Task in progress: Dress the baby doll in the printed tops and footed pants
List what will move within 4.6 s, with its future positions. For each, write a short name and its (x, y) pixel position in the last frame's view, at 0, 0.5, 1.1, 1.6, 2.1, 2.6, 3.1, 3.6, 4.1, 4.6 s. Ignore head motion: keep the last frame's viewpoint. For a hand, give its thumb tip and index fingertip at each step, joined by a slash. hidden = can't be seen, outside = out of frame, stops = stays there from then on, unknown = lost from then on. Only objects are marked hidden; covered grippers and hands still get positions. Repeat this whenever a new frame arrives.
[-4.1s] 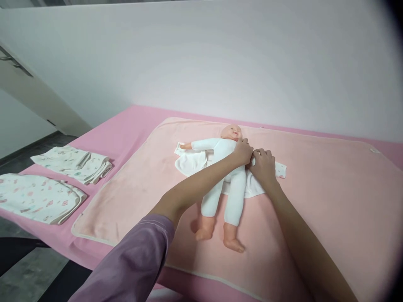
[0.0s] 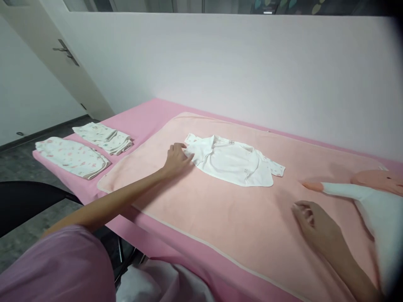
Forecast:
white baby top with pink print: (232, 161) (229, 160) (222, 160) (220, 177) (223, 173) (222, 168) (221, 167) (217, 167) (220, 166) (219, 170)
left hand: (196, 155)/(190, 153) (205, 146)/(205, 145) (200, 171)/(198, 171) (195, 143)/(195, 138) (194, 137)/(192, 133) (223, 152)/(227, 154) (201, 176)/(212, 165) (184, 179)/(189, 178) (201, 184)/(206, 184) (234, 156)/(230, 154)

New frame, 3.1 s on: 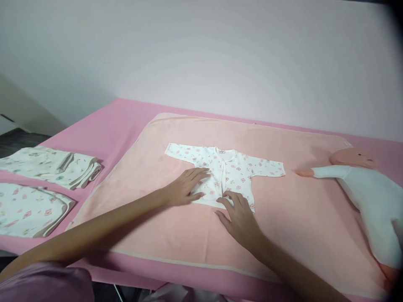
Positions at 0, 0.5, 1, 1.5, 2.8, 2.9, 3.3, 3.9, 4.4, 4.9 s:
left hand: (203, 192)/(213, 176) (186, 201)/(190, 198) (207, 202)/(211, 198) (231, 158)/(225, 156) (274, 110)/(246, 118) (326, 103)/(271, 110) unknown
right hand: (219, 210)/(216, 203) (230, 211)/(225, 195) (228, 209)/(224, 192) (228, 198)/(226, 199) (280, 114)/(277, 130) (323, 104)/(290, 113) unknown

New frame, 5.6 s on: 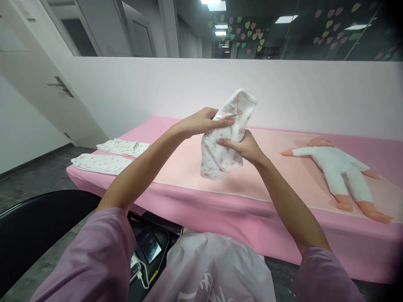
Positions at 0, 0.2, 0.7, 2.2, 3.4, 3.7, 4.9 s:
white baby top with pink print: (225, 138) (214, 125) (159, 150) (111, 167) stops
white baby top with green print: (126, 148) (126, 148) (126, 148) hidden (237, 144) (231, 150) (230, 150)
left hand: (234, 121)/(230, 123) (216, 109)/(217, 114) (153, 133)/(156, 132) unknown
right hand: (219, 142)/(218, 133) (215, 149)/(220, 131) (169, 153)/(168, 156) (220, 171)/(216, 163) (242, 128)/(243, 130) (254, 136)/(258, 137) (225, 153)/(230, 155)

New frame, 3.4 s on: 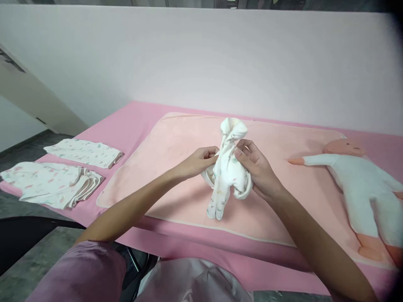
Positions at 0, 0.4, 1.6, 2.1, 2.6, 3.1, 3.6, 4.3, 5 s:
white baby top with green print: (228, 168) (222, 157) (222, 151) (224, 152) (223, 152) (223, 152) (222, 152) (217, 152) (221, 153)
left hand: (227, 158)/(221, 162) (197, 133)/(190, 136) (226, 147)/(220, 144) (227, 147)/(223, 145) (224, 153)/(221, 146) (224, 145)/(220, 146) (222, 138)/(216, 140) (201, 144)/(205, 137) (238, 140)/(233, 141)
right hand: (235, 151)/(239, 148) (257, 142)/(261, 142) (216, 161)/(222, 164) (217, 161)/(221, 163) (220, 164)/(223, 157) (220, 165)/(222, 158) (213, 158)/(213, 149) (192, 173)/(186, 161) (234, 162)/(237, 166)

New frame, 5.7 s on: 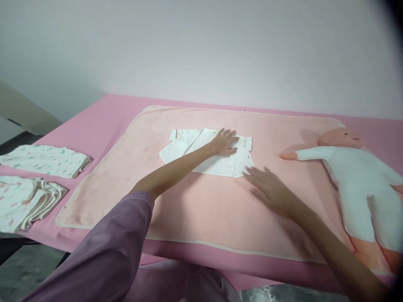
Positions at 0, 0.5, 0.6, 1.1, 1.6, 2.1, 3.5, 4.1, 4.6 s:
baby doll with white cloth body: (358, 174) (358, 174) (357, 172) (275, 154) (214, 148) (210, 147) (216, 146) stops
white baby top with green print: (211, 153) (210, 154) (210, 154) (210, 154) (210, 154) (193, 160) (194, 157) stops
left hand: (237, 149)/(240, 139) (304, 162)/(300, 156) (304, 159)/(301, 156) (232, 134)/(228, 131) (181, 138)/(180, 136) (185, 156)/(187, 154) (186, 129)/(182, 130) (188, 126)/(186, 128) (193, 124)/(194, 133)

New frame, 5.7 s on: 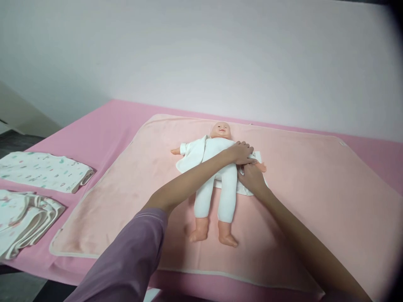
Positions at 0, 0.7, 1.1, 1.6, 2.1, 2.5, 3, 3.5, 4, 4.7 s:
white baby top with green print: (198, 153) (245, 169) (238, 172) (197, 159) (215, 155) (217, 161) (218, 160) (221, 156) stops
left hand: (256, 161)/(251, 156) (247, 156)/(239, 153) (231, 147)/(240, 143) (179, 161)/(170, 160) (211, 178)/(210, 173) (191, 184)/(190, 183) (193, 150)/(189, 143) (189, 150)/(190, 140) (180, 144)/(186, 143) (176, 152)/(171, 149)
right hand: (237, 168)/(238, 171) (255, 150)/(257, 154) (237, 152)/(239, 155) (254, 178)/(260, 180) (228, 179)/(229, 176) (237, 190)/(238, 192) (245, 156)/(244, 151) (249, 158)/(246, 155) (261, 155)/(254, 153) (263, 167)/(265, 165)

